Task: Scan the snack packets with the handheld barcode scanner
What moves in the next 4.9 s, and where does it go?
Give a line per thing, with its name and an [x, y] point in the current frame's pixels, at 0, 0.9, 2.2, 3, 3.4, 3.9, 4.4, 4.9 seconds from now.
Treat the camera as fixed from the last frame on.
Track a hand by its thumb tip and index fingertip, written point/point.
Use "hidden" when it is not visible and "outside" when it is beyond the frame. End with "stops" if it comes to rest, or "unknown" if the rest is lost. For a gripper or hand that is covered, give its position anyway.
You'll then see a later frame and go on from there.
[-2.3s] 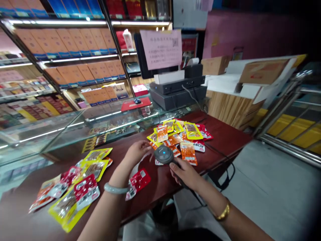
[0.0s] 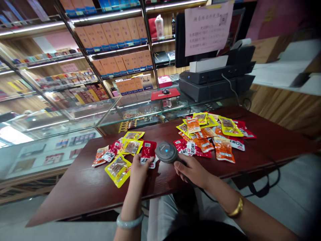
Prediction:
handheld barcode scanner: [167, 153] [184, 137] [165, 144] [174, 143] [160, 158] [160, 157] [173, 147] [184, 142]
red and white snack packet: [148, 153] [191, 149] [191, 149] [191, 149] [191, 149] [191, 149] [191, 149] hidden
yellow snack packet: [132, 147] [132, 147] [146, 140] [168, 143] stops
yellow snack packet: [118, 169] [118, 169] [118, 169] [118, 169] [120, 181] [136, 170] [156, 154] [165, 143]
left hand: [152, 156]/[145, 157] [172, 139]/[167, 137] [143, 136]/[139, 140] [163, 142]/[159, 134] [123, 174]/[107, 180] [140, 167]/[132, 169] [159, 151]/[152, 152] [165, 145]/[159, 144]
right hand: [173, 162]/[176, 168] [187, 143]/[190, 153] [168, 151]/[172, 157] [177, 151]/[180, 157] [165, 165]/[170, 170] [165, 165]/[169, 171] [180, 155]/[182, 163] [191, 149]/[191, 159]

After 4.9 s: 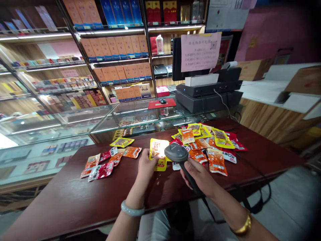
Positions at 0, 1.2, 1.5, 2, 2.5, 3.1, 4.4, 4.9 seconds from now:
handheld barcode scanner: [177, 153] [170, 158] [169, 159] [169, 156] [174, 154] [155, 146] [163, 142] [168, 143]
yellow snack packet: [159, 154] [168, 148] stops
yellow snack packet: [122, 142] [122, 142] [122, 142] [122, 142] [122, 142] [124, 141] [150, 151] [157, 159]
orange snack packet: [132, 152] [146, 161] [147, 158] [155, 153] [171, 141] [178, 147] [178, 147] hidden
left hand: [159, 155]/[153, 154] [146, 162]/[143, 154] [145, 165]/[139, 162] [159, 163]/[151, 159] [169, 154]/[165, 147] [137, 146]/[128, 141] [151, 150]/[144, 150] [160, 146]/[155, 141]
right hand: [184, 161]/[184, 171] [175, 166]/[177, 174] [174, 167]/[175, 175] [175, 166]/[176, 173] [179, 163]/[180, 171] [158, 149]/[161, 157] [166, 146]/[168, 155] [172, 148]/[173, 156]

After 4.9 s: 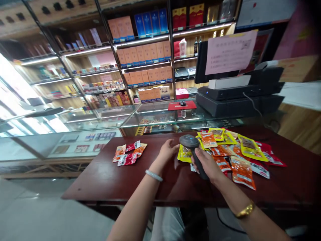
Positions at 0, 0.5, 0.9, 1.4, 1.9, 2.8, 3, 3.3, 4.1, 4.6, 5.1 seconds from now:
handheld barcode scanner: [190, 143] [161, 151] [156, 158] [169, 149] [181, 147] [173, 151] [173, 152] [173, 149] [158, 149] [160, 150] [167, 153]
red and white snack packet: [127, 159] [129, 160] [134, 157] [156, 151] [171, 148] [167, 151] stops
orange snack packet: [139, 150] [139, 150] [139, 150] [139, 150] [139, 150] [145, 150] [151, 149] [162, 148] [167, 164] stops
red and white snack packet: [133, 146] [133, 146] [133, 146] [133, 146] [133, 146] [133, 146] [133, 146] [133, 146] [136, 146] [152, 156] [152, 147]
left hand: [179, 146]/[174, 140] [127, 158]/[126, 152] [135, 162]/[128, 157] [157, 153]/[151, 152] [173, 149]/[168, 147] [145, 157]/[138, 152] [151, 155]/[146, 151] [164, 155]/[158, 152] [139, 149]/[136, 145] [153, 155]/[151, 151] [153, 145]/[152, 149]
right hand: [194, 148]/[193, 156] [165, 156]/[169, 164] [160, 162]/[164, 170] [173, 154]/[175, 163] [184, 151]/[186, 160] [175, 156]/[179, 163] [176, 156]/[179, 164] [176, 153]/[179, 163] [161, 152]/[165, 160] [163, 154]/[167, 162] [170, 158]/[173, 166]

